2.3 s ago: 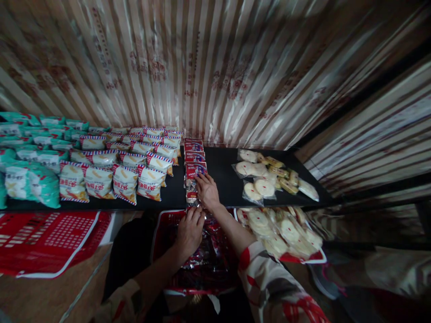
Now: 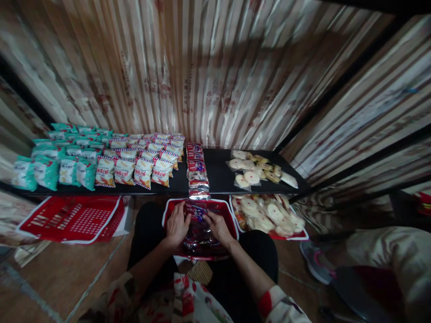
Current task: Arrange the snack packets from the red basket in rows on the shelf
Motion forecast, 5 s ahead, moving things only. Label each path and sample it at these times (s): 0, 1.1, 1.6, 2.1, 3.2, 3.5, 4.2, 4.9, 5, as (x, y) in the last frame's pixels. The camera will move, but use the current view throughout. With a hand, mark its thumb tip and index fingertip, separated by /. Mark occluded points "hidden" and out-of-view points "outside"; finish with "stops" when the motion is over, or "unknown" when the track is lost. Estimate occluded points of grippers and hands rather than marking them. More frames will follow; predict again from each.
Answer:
red and silver snack packet: (196, 217) (206, 165) (198, 152) (196, 153) (194, 153) (194, 152) (195, 149) stops
left hand: (187, 214)/(186, 204) (201, 173)/(196, 164) (197, 158)/(199, 153) (197, 159)/(199, 153) (196, 160)/(196, 153) (198, 160)/(197, 154) (205, 222)/(213, 218) (183, 230)/(187, 226) (185, 231)/(189, 228)
right hand: (203, 216)/(201, 220) (209, 161)/(210, 163) (202, 148)/(202, 147) (200, 148)/(200, 148) (194, 148)/(193, 146) (199, 146)/(197, 145) (210, 204)/(206, 202) (191, 219)/(184, 214) (192, 218)/(186, 215)

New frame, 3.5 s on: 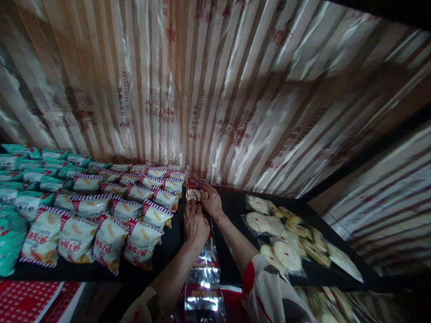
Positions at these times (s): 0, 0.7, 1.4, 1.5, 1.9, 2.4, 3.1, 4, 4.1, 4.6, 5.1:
red and silver snack packet: hidden hidden outside outside outside outside (198, 319) (202, 217) (201, 214) (199, 210) (196, 203)
left hand: (201, 216)/(200, 204) outside outside outside outside outside outside (194, 236)/(194, 224) (193, 232)/(193, 220) (192, 226)/(190, 214) (192, 225)/(189, 213)
right hand: (203, 191)/(200, 187) outside/(213, 320) outside/(170, 308) (184, 321)/(174, 309) outside outside outside (212, 224)/(213, 221) (211, 221)/(212, 218) (211, 217)/(210, 211) (199, 209)/(198, 201)

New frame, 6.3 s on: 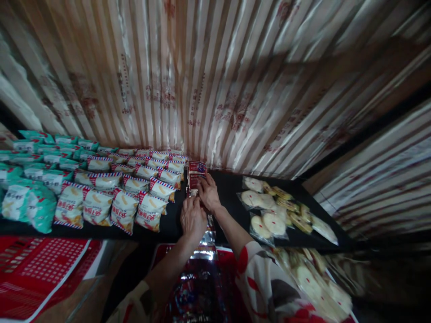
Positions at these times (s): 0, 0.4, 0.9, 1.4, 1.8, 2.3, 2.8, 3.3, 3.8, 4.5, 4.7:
red and silver snack packet: hidden hidden hidden (179, 289) (179, 287) (170, 278) (174, 268) (202, 298) (220, 299) (212, 226) (206, 211)
left hand: (200, 208)/(201, 198) (206, 276)/(217, 270) (180, 304)/(182, 291) (175, 287)/(175, 281) (176, 290)/(175, 284) (176, 297)/(175, 288) (167, 312)/(175, 298) (200, 316)/(204, 302) (213, 312)/(218, 304) (201, 239)/(203, 233) (196, 224)/(197, 216)
right hand: (200, 183)/(198, 177) (220, 244)/(214, 238) (182, 284)/(174, 277) (180, 274)/(177, 275) (183, 282)/(179, 284) (181, 314)/(174, 308) (192, 310)/(193, 282) (216, 311)/(209, 292) (224, 298)/(220, 295) (220, 225)/(218, 225) (214, 210)/(213, 212)

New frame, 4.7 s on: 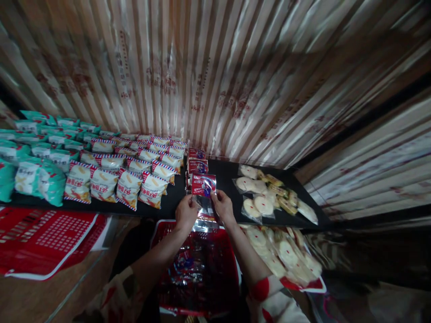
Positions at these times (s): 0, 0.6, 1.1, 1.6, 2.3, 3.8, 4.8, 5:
red and silver snack packet: (203, 195) (200, 190) (199, 188) (196, 182) (195, 178) (197, 189) stops
red and silver snack packet: hidden hidden hidden hidden hidden (179, 261) (190, 246) (195, 248)
left hand: (194, 203)/(196, 197) (191, 197)/(191, 190) (193, 197)/(191, 187) (203, 206)/(204, 193) (204, 206)/(202, 194) (177, 270)/(178, 266) (188, 273)/(188, 265) (193, 267)/(193, 256)
right hand: (212, 192)/(210, 194) (209, 188)/(210, 185) (208, 187)/(212, 180) (202, 180)/(198, 174) (192, 179)/(192, 171) (178, 253)/(174, 251) (206, 253)/(207, 238) (210, 251)/(212, 235)

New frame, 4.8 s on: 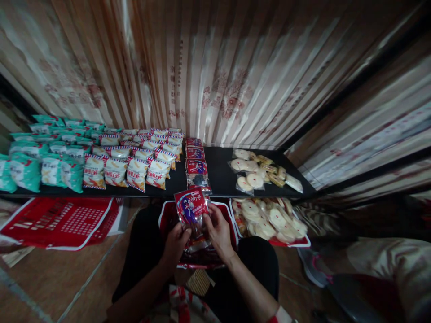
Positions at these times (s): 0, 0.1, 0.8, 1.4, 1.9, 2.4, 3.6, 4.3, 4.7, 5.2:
red and silver snack packet: (193, 212) (197, 213) (222, 204) (216, 198) (206, 177) (199, 172) (198, 168) stops
left hand: (193, 229)/(193, 226) (197, 224)/(197, 219) (212, 208)/(208, 196) (214, 204)/(215, 204) (197, 191)/(197, 192) (189, 199)/(190, 192) (203, 198)/(205, 196) (203, 195)/(204, 197) (203, 199)/(205, 200) (204, 200)/(206, 200)
right hand: (206, 215)/(207, 205) (209, 212)/(210, 203) (233, 202)/(228, 201) (222, 200)/(223, 203) (213, 178)/(217, 179) (208, 174)/(211, 170) (206, 169)/(207, 165) stops

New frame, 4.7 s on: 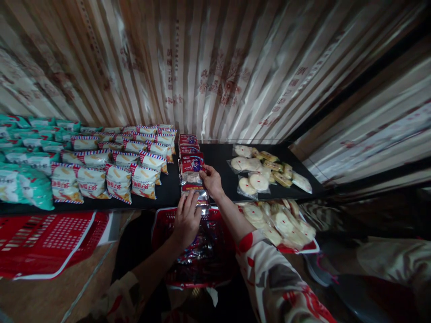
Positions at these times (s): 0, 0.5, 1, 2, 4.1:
left hand: (199, 211)/(201, 211) (200, 212)/(202, 211) (200, 213)/(202, 212) (199, 215)/(201, 213) (176, 252)/(178, 241)
right hand: (201, 171)/(202, 167) (198, 171)/(201, 166) (182, 177)/(186, 166) (180, 178)/(185, 165) (189, 253)/(183, 247)

